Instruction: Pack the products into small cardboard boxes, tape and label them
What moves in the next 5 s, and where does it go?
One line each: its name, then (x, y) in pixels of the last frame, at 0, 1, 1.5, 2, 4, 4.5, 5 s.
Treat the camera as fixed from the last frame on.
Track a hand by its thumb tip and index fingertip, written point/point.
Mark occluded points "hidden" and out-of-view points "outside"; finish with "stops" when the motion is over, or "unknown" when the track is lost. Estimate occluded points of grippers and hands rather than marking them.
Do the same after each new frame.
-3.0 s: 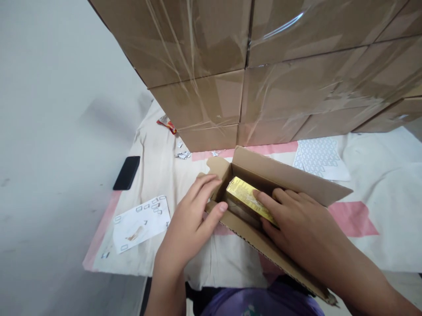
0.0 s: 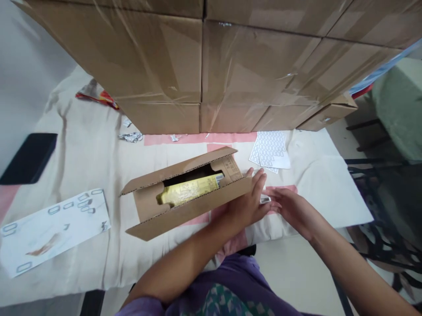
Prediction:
strip of clear tape: hidden hidden hidden hidden (262, 213) (267, 211) (274, 208)
left hand: (272, 203)/(266, 175) (266, 201)/(258, 169) stops
right hand: (272, 188)/(267, 189) (265, 206)/(264, 216) (263, 204)/(262, 214) (262, 205)/(260, 210) (261, 207)/(266, 215) (267, 209)/(267, 213) (266, 213)/(270, 209)

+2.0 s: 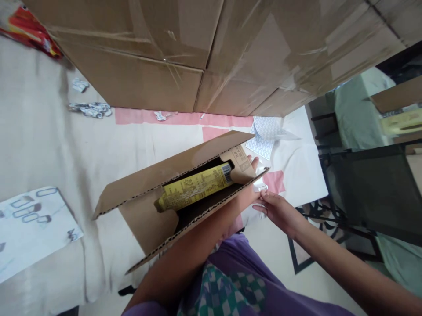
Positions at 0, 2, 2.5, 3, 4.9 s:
strip of clear tape: hidden (259, 199) (266, 198) (275, 196) hidden
right hand: (260, 193)/(257, 196) (259, 194)/(262, 201) (264, 196)/(262, 199) (267, 201)/(270, 197) (232, 188)/(240, 178)

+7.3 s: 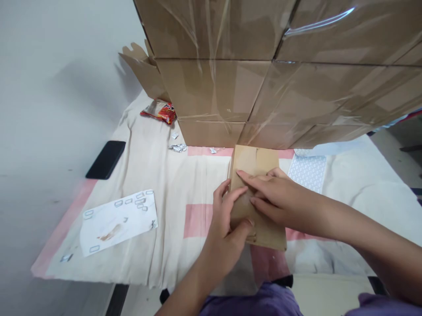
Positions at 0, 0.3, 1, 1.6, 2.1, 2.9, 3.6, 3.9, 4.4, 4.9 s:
small brown cardboard box: (258, 197) (259, 197) (258, 196) (256, 195) (252, 195) (251, 192) (222, 187) (216, 188) stops
sheet of blue-bordered labels: (320, 149) (320, 149) (320, 149) (320, 149) (320, 149) (320, 149) (377, 167) outside outside (374, 130)
strip of clear tape: (247, 189) (247, 189) (249, 187) (250, 198) (247, 198) (251, 193) (208, 178) (206, 182) stops
left hand: (244, 220)/(246, 192) (244, 218)/(241, 186) (246, 218)/(235, 182) (245, 214)/(253, 195) (238, 209)/(242, 191) (263, 241)/(265, 198) (209, 207)/(226, 181) (287, 236)/(307, 244) (344, 189)/(349, 172) (324, 185)/(323, 185)
right hand: (253, 195)/(234, 173) (253, 195)/(236, 173) (258, 192)/(244, 167) (294, 210)/(257, 194) (287, 211)/(262, 197) (325, 176)/(319, 172) (328, 175)/(331, 167) (328, 180)/(339, 168) (343, 186)/(348, 174) (329, 183)/(334, 174)

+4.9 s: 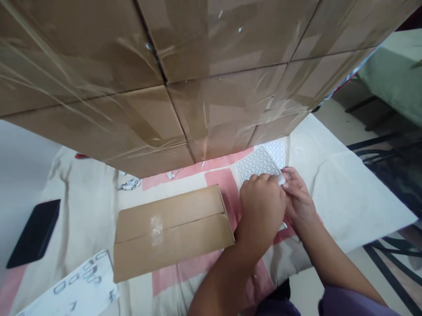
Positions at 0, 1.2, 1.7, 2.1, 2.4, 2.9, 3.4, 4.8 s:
sheet of blue-bordered labels: (258, 167) (253, 170) (265, 170) (267, 167) (270, 164) (268, 161) (272, 166) (288, 179)
small label sticker: hidden hidden hidden hidden (250, 174) (247, 168) (247, 172) (264, 213)
left hand: (278, 187)/(278, 185) (260, 177)/(262, 182) (253, 174)/(257, 177) (249, 171)/(253, 174) (246, 170)/(251, 173) (249, 170)/(250, 170) (250, 171)/(253, 173) (261, 219)/(254, 207)
right hand: (281, 185)/(284, 171) (266, 176)/(270, 166) unknown

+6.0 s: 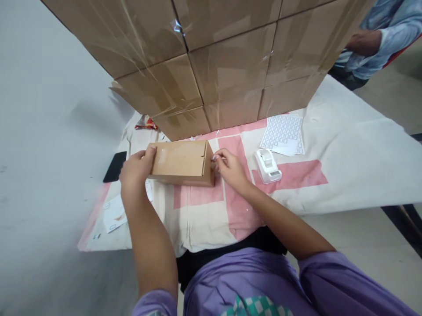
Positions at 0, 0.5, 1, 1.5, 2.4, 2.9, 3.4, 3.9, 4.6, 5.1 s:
small label sticker: (214, 159) (214, 161) (214, 159) (217, 163) (226, 161) (217, 164) (217, 169) stops
right hand: (215, 158)/(213, 161) (216, 163)/(214, 165) (219, 163)/(214, 159) (218, 166)/(216, 167) (229, 158)/(226, 160) (221, 166)/(217, 167) (218, 168)/(220, 171) stops

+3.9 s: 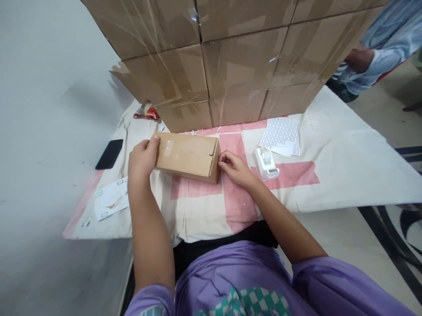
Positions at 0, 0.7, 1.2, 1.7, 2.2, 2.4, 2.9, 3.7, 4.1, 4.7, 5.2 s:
right hand: (220, 163)/(221, 164) (220, 163)/(221, 164) (220, 162)/(221, 164) (228, 154)/(227, 159) (220, 162)/(221, 164) (219, 167)/(220, 164) (220, 166)/(221, 166) (219, 161)/(220, 158) stops

